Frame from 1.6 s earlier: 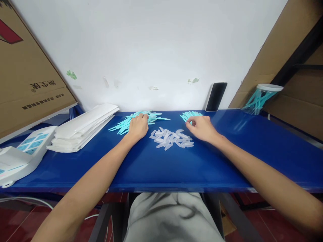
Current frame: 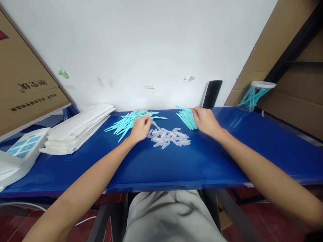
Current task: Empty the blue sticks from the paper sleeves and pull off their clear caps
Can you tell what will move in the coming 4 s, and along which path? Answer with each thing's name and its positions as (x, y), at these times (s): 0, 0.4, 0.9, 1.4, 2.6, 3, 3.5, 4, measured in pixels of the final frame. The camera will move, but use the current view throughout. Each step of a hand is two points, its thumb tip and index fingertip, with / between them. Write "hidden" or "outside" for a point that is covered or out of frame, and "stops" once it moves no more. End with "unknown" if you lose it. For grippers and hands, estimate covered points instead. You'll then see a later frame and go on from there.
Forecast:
blue plastic stick: (187, 110) (203, 112) hidden hidden hidden hidden hidden hidden
blue plastic stick: hidden hidden hidden hidden (179, 118) (170, 123) (170, 127) (179, 118)
clear plastic cap: hidden hidden hidden hidden (176, 99) (158, 118) (158, 119) (144, 111)
left hand: (152, 117)/(148, 125) (153, 123)/(149, 130) (147, 121)/(150, 113) (148, 123)/(151, 123) (169, 127)/(170, 128) (154, 113)/(153, 122) (157, 115)/(155, 125) (143, 109)/(141, 119)
right hand: (193, 111)/(191, 117) (205, 115)/(203, 117) (201, 120)/(200, 124) (190, 116)/(187, 115) (178, 117)/(179, 125) (174, 123)/(176, 130) (171, 133)/(168, 124) (180, 123)/(175, 117)

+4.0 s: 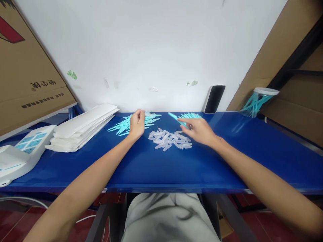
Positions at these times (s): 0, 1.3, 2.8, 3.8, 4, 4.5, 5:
blue plastic stick: (181, 121) (198, 121) hidden hidden hidden hidden hidden
blue plastic stick: hidden hidden (167, 125) (206, 116) (204, 122) hidden hidden
clear plastic cap: hidden hidden (154, 120) (159, 131) hidden hidden hidden
left hand: (146, 111)/(143, 120) (139, 132)/(132, 132) (154, 115)/(152, 129) (161, 130)/(155, 135) (160, 130)/(155, 134) (143, 122)/(140, 125) (144, 130)/(142, 130)
right hand: (182, 126)/(177, 120) (199, 119)/(195, 119) (175, 129)/(174, 134) (208, 122)/(209, 124) (205, 122)/(207, 125) (201, 122)/(202, 125) (185, 123)/(192, 126)

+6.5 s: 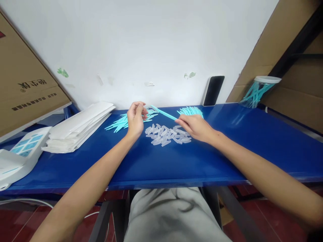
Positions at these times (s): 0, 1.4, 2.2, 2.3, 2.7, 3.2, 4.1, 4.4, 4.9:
blue plastic stick: (168, 115) (198, 102) hidden hidden hidden hidden hidden hidden hidden
blue plastic stick: hidden hidden hidden hidden hidden hidden (138, 115) (152, 118) (162, 118)
clear plastic cap: hidden hidden hidden hidden hidden hidden (137, 101) (143, 104) (152, 108)
left hand: (144, 103)/(147, 108) (140, 110)/(136, 118) (142, 119)/(142, 117) (142, 120)/(141, 118) (148, 122)/(145, 120) (147, 122)/(144, 123) (138, 103)/(139, 108) (150, 105)/(146, 110) (160, 111)/(157, 114)
right hand: (176, 121)/(182, 127) (200, 106)/(203, 113) (199, 116)/(202, 120) (199, 115)/(202, 120) (187, 118)/(192, 125) (179, 123)/(187, 129) (176, 123)/(180, 130) (174, 123)/(173, 121) (170, 129)/(172, 132)

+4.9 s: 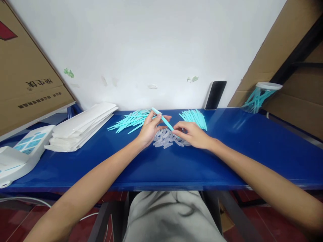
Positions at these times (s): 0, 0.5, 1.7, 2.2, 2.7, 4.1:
blue plastic stick: (165, 120) (171, 121) (199, 119) hidden hidden hidden
clear plastic cap: (155, 110) (158, 116) (152, 126) hidden hidden hidden
left hand: (164, 114)/(160, 117) (156, 114)/(158, 123) (152, 123)/(144, 129) (143, 119)/(143, 118) (147, 122)/(144, 122) (159, 115)/(157, 118)
right hand: (173, 132)/(174, 134) (178, 125)/(179, 130) (198, 117)/(204, 121) (197, 120)/(201, 123) (186, 125)/(186, 124) (180, 128)/(169, 120)

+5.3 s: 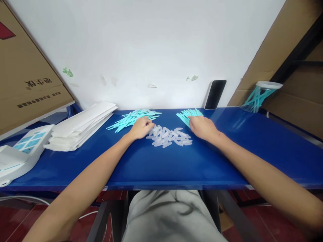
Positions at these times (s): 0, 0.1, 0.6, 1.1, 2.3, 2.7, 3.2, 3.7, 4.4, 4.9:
blue plastic stick: hidden hidden hidden hidden (170, 124) (182, 115) (191, 116) hidden hidden hidden
clear plastic cap: hidden hidden hidden hidden (160, 121) (150, 113) hidden hidden hidden hidden
left hand: (153, 123)/(146, 129) (151, 121)/(145, 128) (143, 122)/(143, 121) (142, 119)/(141, 121) (162, 117)/(157, 128) (150, 113)/(145, 122) (153, 119)/(146, 126) (145, 118)/(141, 125) (148, 122)/(145, 121) (151, 125)/(147, 126)
right hand: (192, 121)/(189, 120) (191, 122)/(189, 121) (188, 123)/(189, 122) (181, 127)/(181, 130) (174, 128)/(168, 119) (187, 121)/(181, 113) (191, 118)/(187, 114) (188, 120)/(187, 118) (187, 122)/(187, 122) (178, 128)/(176, 127)

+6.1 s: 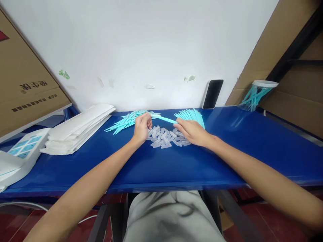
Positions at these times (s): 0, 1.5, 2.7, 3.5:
blue plastic stick: hidden hidden (176, 125) (174, 142)
clear plastic cap: hidden hidden (184, 115) (160, 123)
left hand: (151, 116)/(147, 124) (143, 123)/(143, 122) (169, 131)/(168, 133) (161, 120)/(155, 129)
right hand: (174, 126)/(178, 130) (190, 120)/(190, 121) (170, 127)/(178, 137) (165, 137)/(181, 141)

